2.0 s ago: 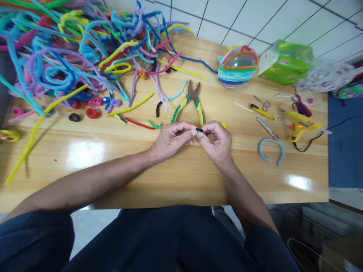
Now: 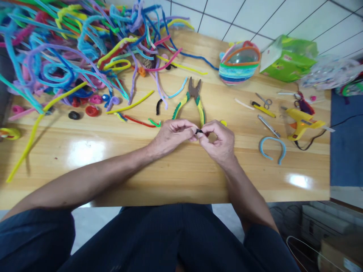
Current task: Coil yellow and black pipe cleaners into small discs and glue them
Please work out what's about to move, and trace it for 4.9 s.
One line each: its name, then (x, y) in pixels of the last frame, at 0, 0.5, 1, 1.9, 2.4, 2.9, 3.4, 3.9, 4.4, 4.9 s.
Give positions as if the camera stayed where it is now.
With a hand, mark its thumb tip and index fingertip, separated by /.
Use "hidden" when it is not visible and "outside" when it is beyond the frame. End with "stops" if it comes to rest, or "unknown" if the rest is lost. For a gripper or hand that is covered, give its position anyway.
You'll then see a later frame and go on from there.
left hand: (200, 130)/(198, 133) (200, 130)/(195, 131) (201, 131)/(198, 132) (203, 132)/(200, 133) (200, 132)/(197, 135) (200, 135)/(196, 136) (199, 136)/(196, 137) (198, 137)/(195, 138) (197, 139)/(195, 141) (199, 129)/(193, 133)
right hand: (200, 133)/(202, 137) (200, 133)/(202, 137) (200, 132)/(202, 136) (200, 131)/(202, 134) (196, 132)/(203, 135) (197, 138)/(201, 126) (198, 137)/(201, 130) (204, 135)/(203, 133) (211, 131)/(208, 135) (200, 133)/(202, 129)

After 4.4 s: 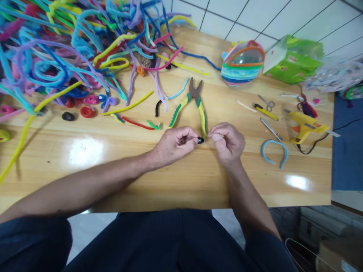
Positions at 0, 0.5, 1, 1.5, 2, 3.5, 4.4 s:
black pipe cleaner disc: (200, 140) (198, 132) (199, 132) (199, 133) (199, 134) stops
left hand: (197, 143)/(195, 145) (200, 133)/(194, 136) (201, 135)/(196, 137) (199, 136)/(196, 138) (201, 137)/(196, 139) stops
right hand: (213, 135)/(209, 139) (201, 137)/(204, 133) (198, 136)/(201, 134) (199, 136)/(201, 134) (199, 136)/(201, 135) (202, 138)/(200, 131) (202, 139)/(200, 134)

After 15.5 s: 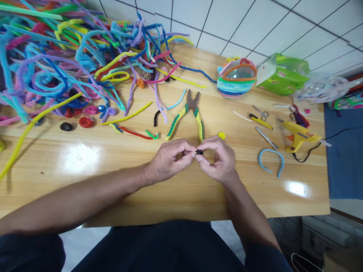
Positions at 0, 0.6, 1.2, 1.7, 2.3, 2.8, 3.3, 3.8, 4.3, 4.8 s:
right hand: (196, 153)/(197, 151) (198, 153)/(199, 150) (199, 151)/(199, 151) (199, 148)/(200, 151) stops

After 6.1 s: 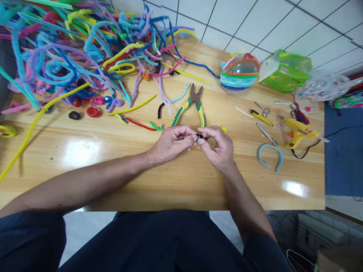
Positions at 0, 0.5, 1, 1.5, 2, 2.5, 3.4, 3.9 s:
yellow pipe cleaner disc: (223, 129) (223, 129) (223, 129) (223, 129) (223, 129) (222, 129) (219, 129) (208, 137)
left hand: (197, 139)/(195, 142) (198, 141)/(195, 143) (200, 140)/(195, 142) (201, 142)/(195, 144) (202, 142)/(194, 144) (200, 139)/(193, 141) (197, 139)/(189, 141) (199, 135)/(189, 137)
right hand: (200, 138)/(195, 132) (200, 139)/(195, 137) (201, 140)/(201, 130) (199, 141)/(196, 138) (199, 141)/(197, 136) (213, 130)/(213, 127) (221, 132)/(222, 129) (213, 139)/(212, 140)

